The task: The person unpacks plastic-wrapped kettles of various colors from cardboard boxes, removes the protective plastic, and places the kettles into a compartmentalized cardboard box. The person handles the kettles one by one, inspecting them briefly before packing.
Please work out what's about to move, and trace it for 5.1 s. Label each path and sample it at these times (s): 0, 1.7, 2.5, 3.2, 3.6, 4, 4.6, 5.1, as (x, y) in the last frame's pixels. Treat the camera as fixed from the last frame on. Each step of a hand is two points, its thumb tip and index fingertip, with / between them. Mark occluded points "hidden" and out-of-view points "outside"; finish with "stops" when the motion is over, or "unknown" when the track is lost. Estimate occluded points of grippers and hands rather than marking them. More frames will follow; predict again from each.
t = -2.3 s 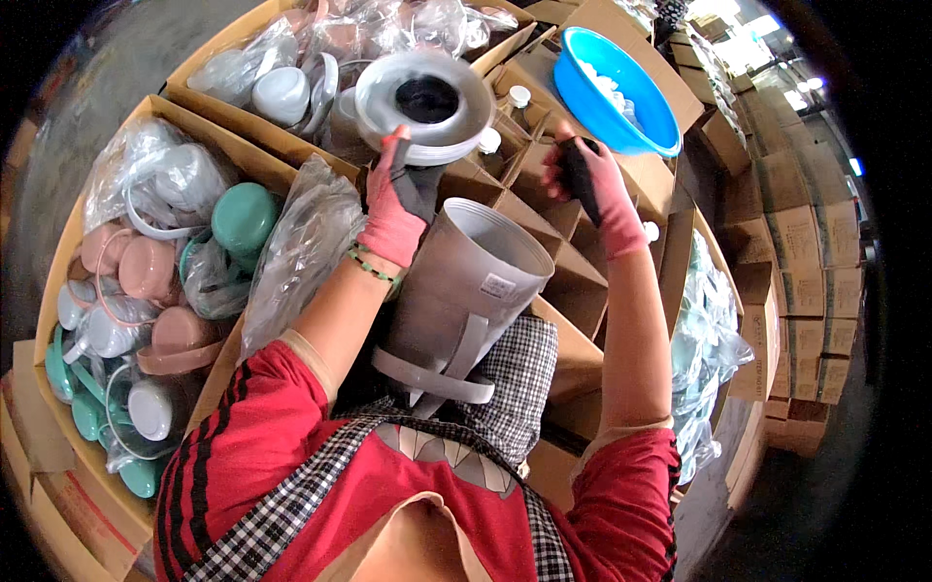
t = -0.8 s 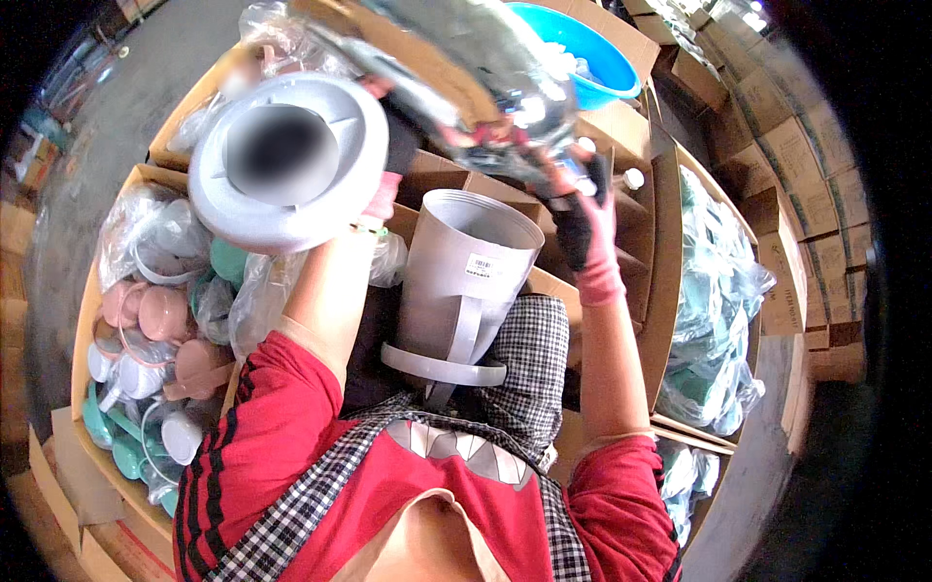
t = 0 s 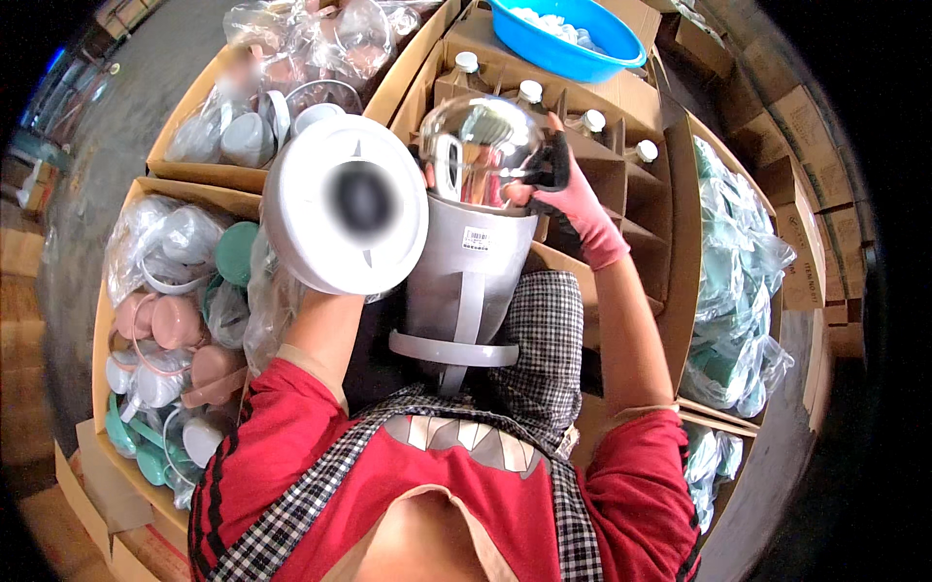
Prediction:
gray flask body with handles: (466, 284) (457, 279) (443, 272) (423, 276) (443, 279) (450, 287) (467, 307) (448, 317)
gray round flask base: (347, 204) (477, 180) (447, 175) (423, 178) (460, 180) (466, 190) (496, 235) (490, 262)
left hand: (346, 165)/(385, 156) (457, 212)/(426, 161) (412, 145)/(423, 158) (372, 150)/(394, 157) (403, 150)/(409, 157) (443, 171)/(433, 186) (432, 185)/(465, 193) (414, 212)/(449, 204)
right hand: (521, 191)/(539, 122) (532, 168)/(502, 162) (510, 181)/(503, 159) (463, 177)/(470, 169) (513, 182)/(502, 176) (523, 181)/(501, 192) (531, 254)/(516, 220) (522, 262)/(502, 248)

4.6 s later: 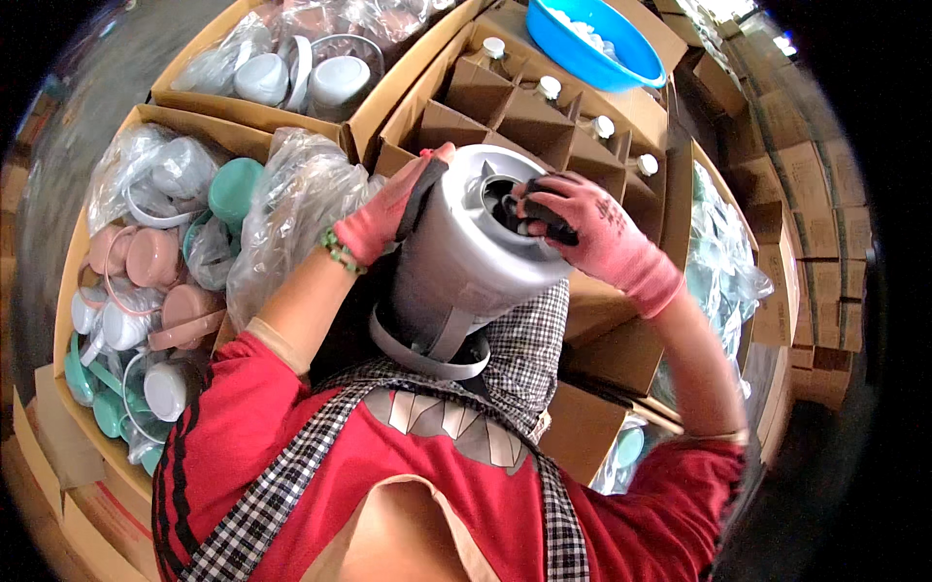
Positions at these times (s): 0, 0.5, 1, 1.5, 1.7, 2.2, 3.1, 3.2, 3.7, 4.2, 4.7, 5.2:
gray flask body with handles: (459, 276) (425, 282) (430, 276) (448, 265) (454, 267) (472, 280) (446, 254) (445, 255) (460, 247) (504, 282) (491, 285) (354, 49)
gray round flask base: (505, 207) (500, 229) (511, 224) (497, 188) (509, 191) hidden hidden hidden hidden hidden hidden (339, 146)
clear plastic bag: (296, 211) (296, 211) (296, 211) (294, 230) (220, 189) (360, 89) (454, 174) (450, 189) (481, 203) (625, 227) (506, 203) (275, 45)
left hand: (450, 148)/(478, 163) (432, 168)/(462, 169) (435, 163)/(466, 174) (271, 215)/(246, 186) (87, 125)/(110, 112) (471, 237)/(483, 169) (374, 204)/(401, 192) (367, 248)/(374, 217) (425, 257)/(464, 255) (423, 146)/(461, 125) (433, 235)/(483, 195) (222, 49)/(224, 17)
right hand: (538, 230)/(530, 195) (535, 233)/(517, 217) (545, 225)/(532, 218) (510, 198)/(517, 190) (537, 233)/(547, 195) (533, 204)/(539, 161) (519, 312)/(518, 292) (500, 345)/(497, 322) (438, 356)/(450, 318) (589, 341)/(652, 298) (639, 364)/(680, 314) (432, 271)/(442, 251)

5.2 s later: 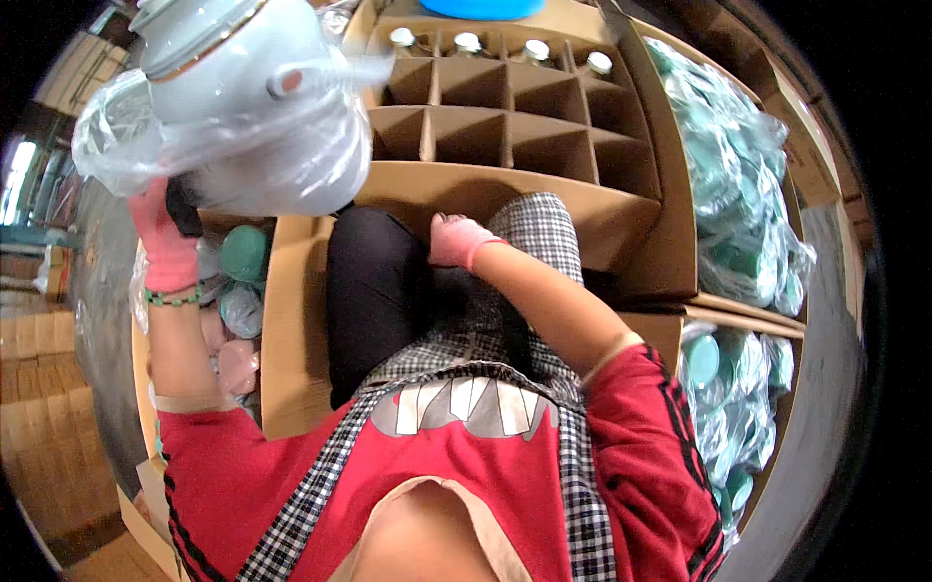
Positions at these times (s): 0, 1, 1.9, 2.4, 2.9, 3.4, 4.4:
gray flask body with handles: (262, 109) (396, 176) (445, 271) (429, 305) (529, 304) (449, 249) (808, 225)
gray round flask base: (291, 182) (397, 289) hidden hidden hidden hidden hidden
clear plastic bag: (189, 145) (276, 177) (354, 238) (382, 316) (531, 326) (408, 232) (794, 222)
gray cup lid: hidden (797, 81) (458, 148) (428, 171) (443, 152) (371, 124) hidden
left hand: (169, 160)/(161, 138) (320, 205)/(305, 167) (357, 282)/(347, 249) (424, 342)/(345, 171) (454, 398)/(431, 280) (212, 165)/(265, 140) (764, 106)/(747, 99)

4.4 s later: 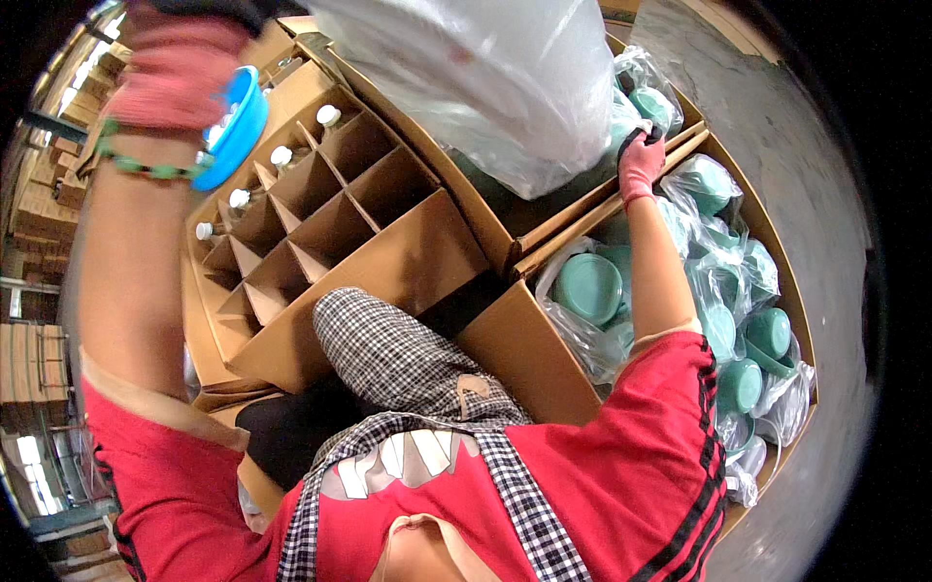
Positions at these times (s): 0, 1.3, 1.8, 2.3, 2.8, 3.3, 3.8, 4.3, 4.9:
gray flask body with handles: (488, 73) (502, 188) stops
clear plastic bag: (488, 87) (502, 176) stops
green flask body with handles: (626, 138) (623, 134) (525, 99) (179, 369) (203, 427) (300, 380) (319, 321) (359, 328) (304, 371)
green cup lid: (651, 111) (650, 110) outside (63, 410) (109, 444) (201, 350) (200, 297) (323, 254) (141, 457)
clear plastic bag: (641, 95) (626, 114) (542, 55) (125, 386) (129, 448) (291, 450) (309, 408) (344, 420) (321, 417)
left hand: (318, 62)/(335, 60) (418, 247)/(405, 196) (288, 401)/(276, 384) (276, 388)/(209, 351) (221, 421)/(192, 400) (254, 431)/(225, 408) (278, 408)/(242, 387) (307, 416)/(269, 404) (306, 416)/(271, 401)

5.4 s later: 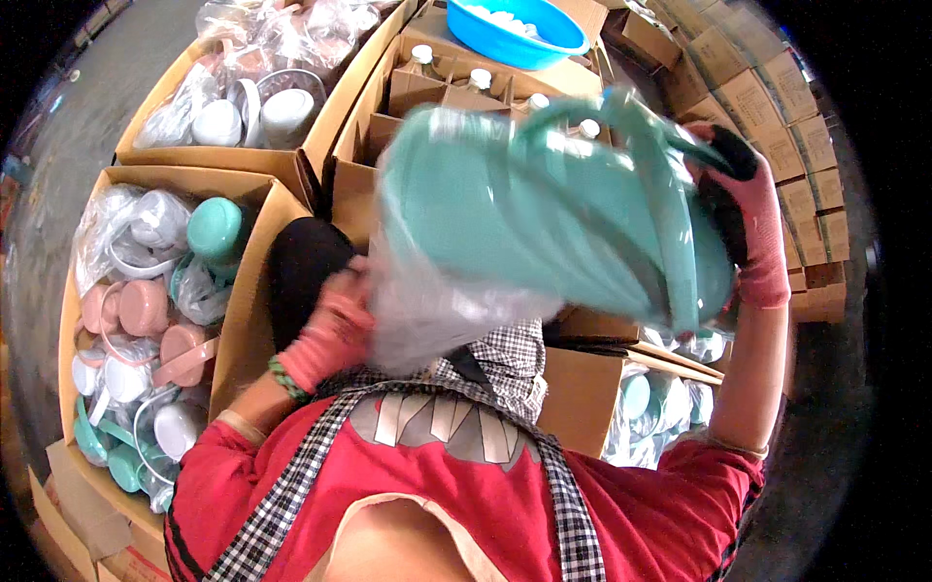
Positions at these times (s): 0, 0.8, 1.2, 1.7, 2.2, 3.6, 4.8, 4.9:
green flask body with handles: (546, 218) (426, 238) (426, 232) (416, 237) (437, 237) (405, 250) stops
green round flask base: (408, 189) (414, 142) (423, 153) (419, 150) (460, 157) (439, 106) (386, 101) (387, 101)
clear plastic bag: (437, 313) (370, 332) stops
left hand: (382, 306)/(393, 285) (392, 296)/(381, 274) (382, 206)/(369, 206) (417, 122)/(410, 131) (476, 158)/(445, 134) (447, 169)/(401, 128) (379, 133)/(355, 106) (376, 122)/(359, 106)
right hand: (685, 156)/(676, 131) (437, 337)/(442, 316) (459, 341)/(454, 324) (482, 162)/(471, 147) (514, 142)/(487, 144) (458, 141)/(479, 110) (572, 143)/(586, 141) (574, 145)/(587, 147)

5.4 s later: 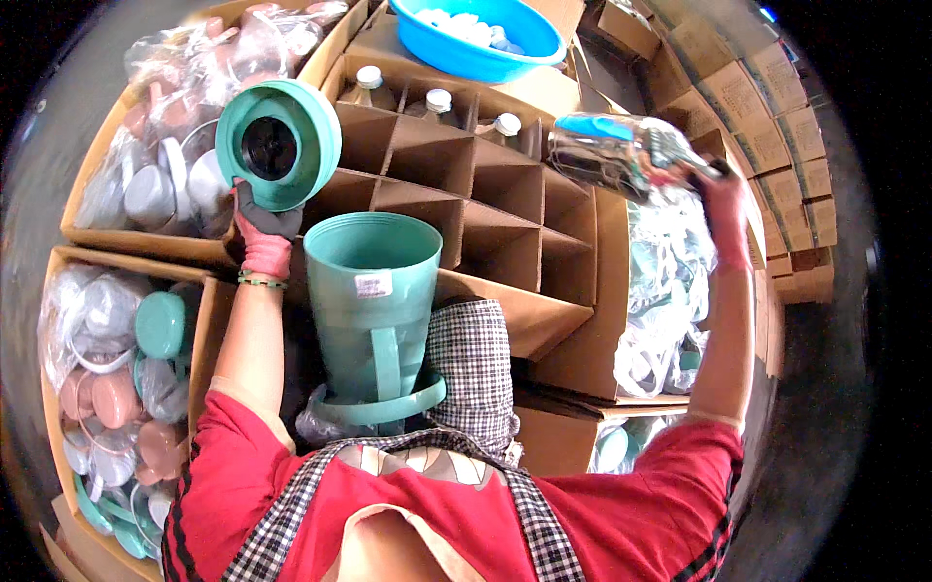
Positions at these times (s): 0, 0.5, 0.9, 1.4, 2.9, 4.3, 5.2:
green flask body with handles: (373, 313) (373, 313) (373, 313) (373, 313) (383, 317) (397, 316) (379, 312)
green round flask base: (277, 145) (187, 212) (219, 191) (235, 260) (377, 220) (410, 221) (372, 221)
silver glass flask liner: (619, 156) (368, 91) (362, 141) (370, 226) hidden hidden hidden
left hand: (240, 174)/(263, 154) (224, 139)/(242, 125) (252, 166)/(265, 153) (254, 219)/(303, 200) (328, 248)/(333, 195) (350, 206)/(339, 192) (336, 198)/(345, 200)
right hand: (694, 167)/(700, 163) (464, 191)/(476, 154) (425, 183)/(417, 193) (420, 247)/(406, 193) (450, 195)/(422, 190) (467, 185)/(436, 189) (456, 193)/(423, 204)

